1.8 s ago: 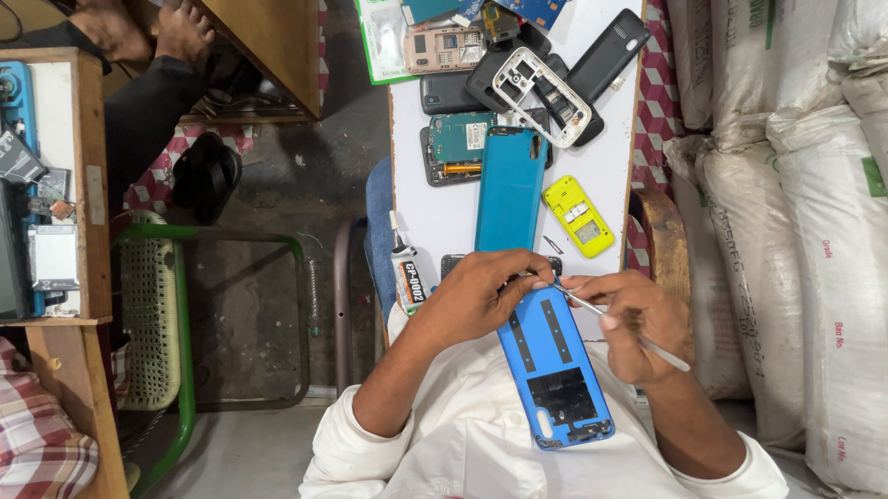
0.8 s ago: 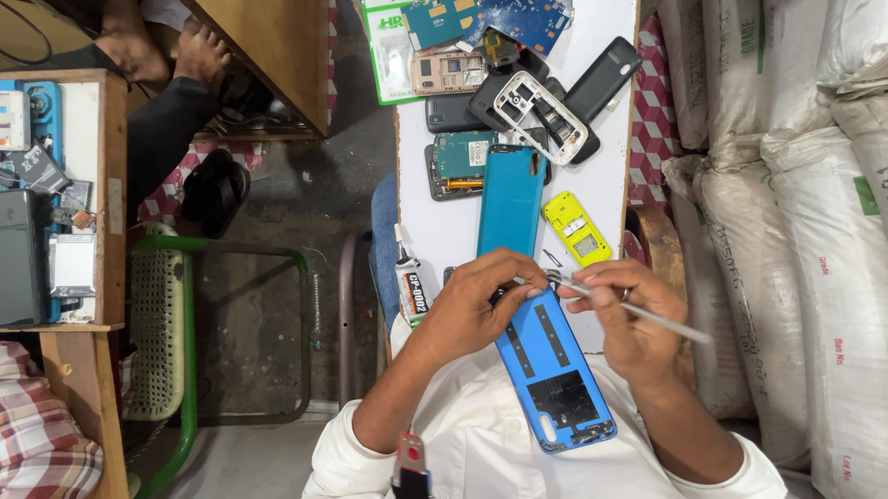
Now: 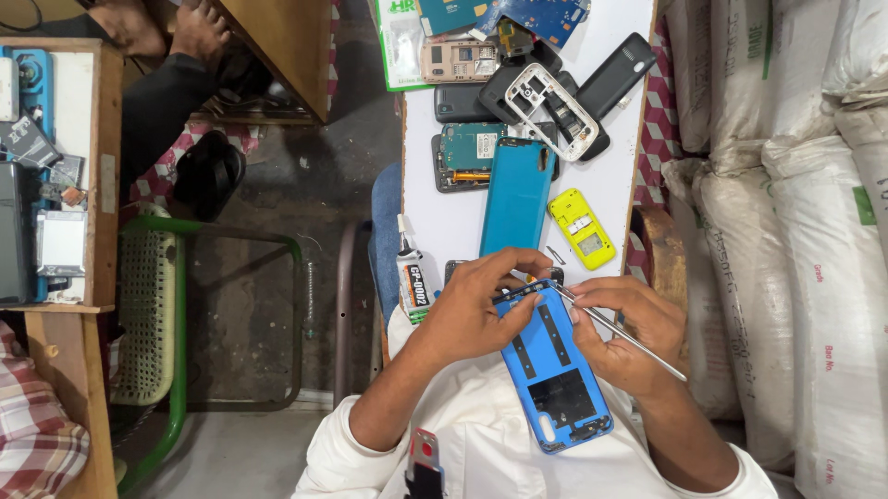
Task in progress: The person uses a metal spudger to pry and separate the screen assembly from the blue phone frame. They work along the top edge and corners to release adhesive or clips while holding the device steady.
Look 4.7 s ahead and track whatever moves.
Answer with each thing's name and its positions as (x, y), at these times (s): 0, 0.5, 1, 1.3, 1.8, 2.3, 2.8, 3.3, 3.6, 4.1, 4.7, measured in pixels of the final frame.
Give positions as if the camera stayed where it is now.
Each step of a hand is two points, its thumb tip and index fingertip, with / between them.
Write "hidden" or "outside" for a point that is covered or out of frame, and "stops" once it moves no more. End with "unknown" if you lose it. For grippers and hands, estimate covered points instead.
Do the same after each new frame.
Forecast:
blue phone back housing: (549, 366) (550, 368) (536, 357) (536, 361) (537, 365) (536, 364) (537, 364) (534, 372) (534, 372) (531, 364) (535, 353)
thin metal spudger: (620, 333) (619, 331) (619, 302) (624, 305) (629, 302) (634, 309) (632, 322) (630, 347) (629, 348) (678, 314) (608, 321)
left hand: (533, 299)/(542, 260) (545, 311)/(550, 266) (541, 300)/(544, 257) (545, 304)/(544, 272) (549, 306)/(546, 277) (552, 306)/(549, 278) (553, 307)/(553, 278) (553, 295)/(548, 283) (550, 296)/(546, 285) (536, 288)/(542, 274) (527, 286)/(532, 264)
right hand: (571, 307)/(584, 296) (567, 307)/(578, 297) (566, 287)/(580, 287) (572, 291)/(586, 292) (581, 293)/(592, 292) (576, 292)/(589, 290) (575, 304)/(591, 304) (572, 315)/(584, 319) (573, 317)/(586, 320) (662, 305)/(628, 298) (552, 286)/(559, 263)

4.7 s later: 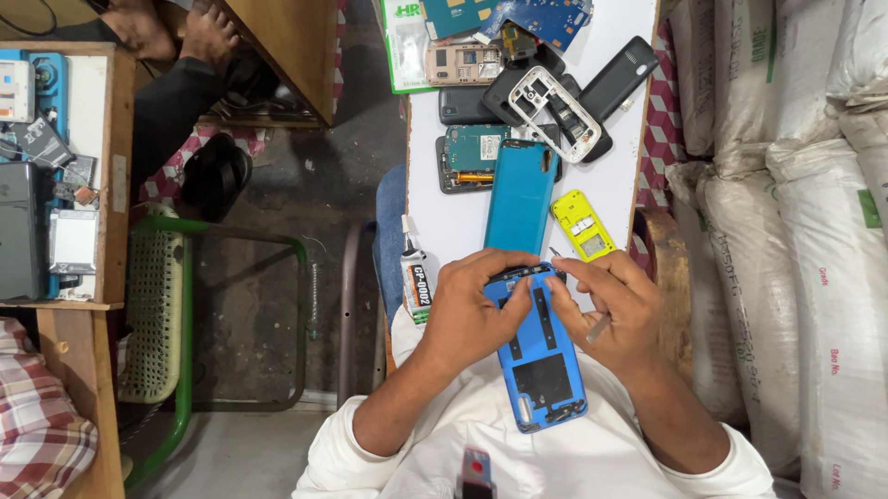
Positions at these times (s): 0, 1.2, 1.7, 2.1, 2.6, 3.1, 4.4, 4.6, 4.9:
thin metal spudger: (608, 317) (588, 310) (605, 316) (588, 329) (639, 304) (671, 286) (603, 319) (609, 316) (620, 316)
right hand: (552, 283)/(558, 260) (558, 289)/(567, 280) (559, 291)/(564, 268) (558, 286)/(565, 277) (602, 271)/(602, 256) (691, 270)/(616, 264) (564, 296)/(573, 284) (569, 294)/(578, 287) (574, 293)/(587, 287)

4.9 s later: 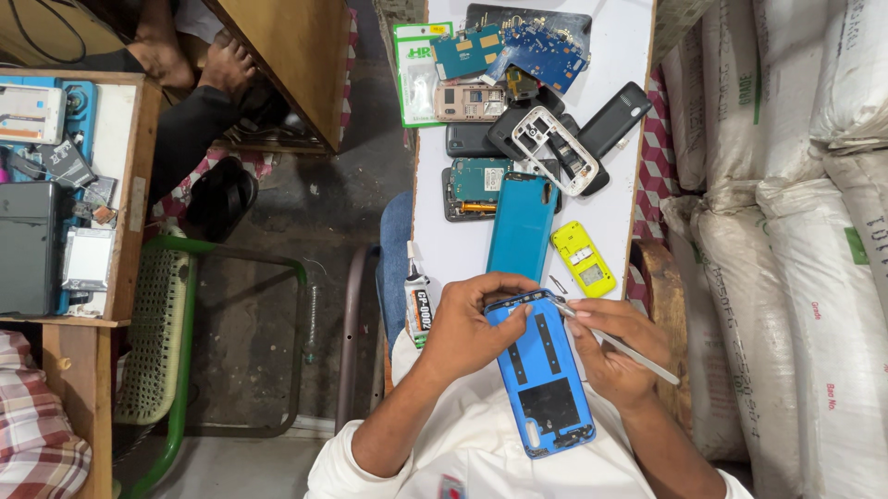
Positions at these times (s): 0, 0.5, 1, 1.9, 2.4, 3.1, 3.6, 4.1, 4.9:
thin metal spudger: (615, 342) (613, 338) (629, 322) (619, 290) (614, 295) (616, 301) (626, 306) (565, 324) (560, 306)
right hand: (571, 320)/(583, 314) (572, 315)/(579, 310) (578, 307)/(593, 300) (576, 293)/(582, 285) (575, 294)/(574, 286) (578, 301)/(572, 294) (589, 299)/(579, 300) (548, 314)/(551, 299) (558, 309)/(560, 291)

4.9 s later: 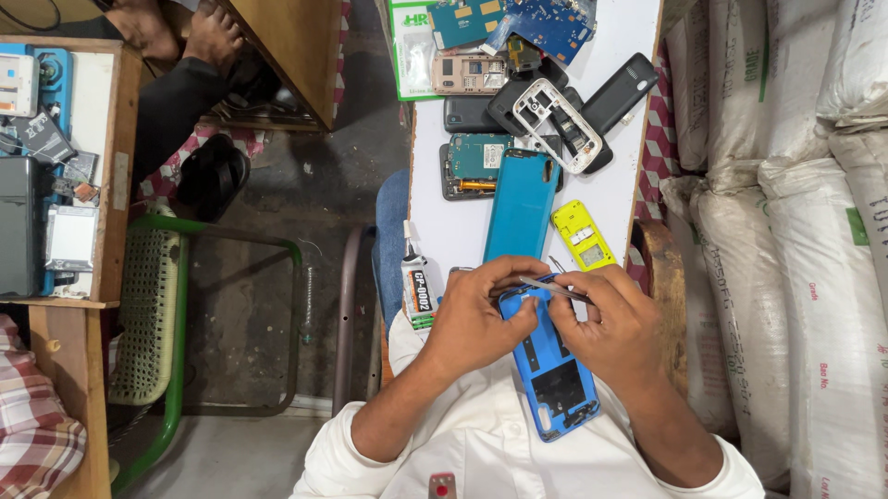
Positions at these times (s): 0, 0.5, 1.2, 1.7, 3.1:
blue phone back housing: (547, 360) (552, 356) (553, 353) (538, 341) (521, 363)
thin metal spudger: (562, 291) (552, 285) (570, 293) (680, 276) (614, 310)
left hand: (532, 302)/(542, 267) (532, 303)/(542, 246) (531, 309)/(544, 242) (523, 280)/(532, 258) (522, 286)/(540, 277)
right hand: (560, 294)/(563, 276) (556, 285)/(562, 272) (556, 280)/(565, 274) (687, 262)/(616, 258) (562, 293)/(564, 283)

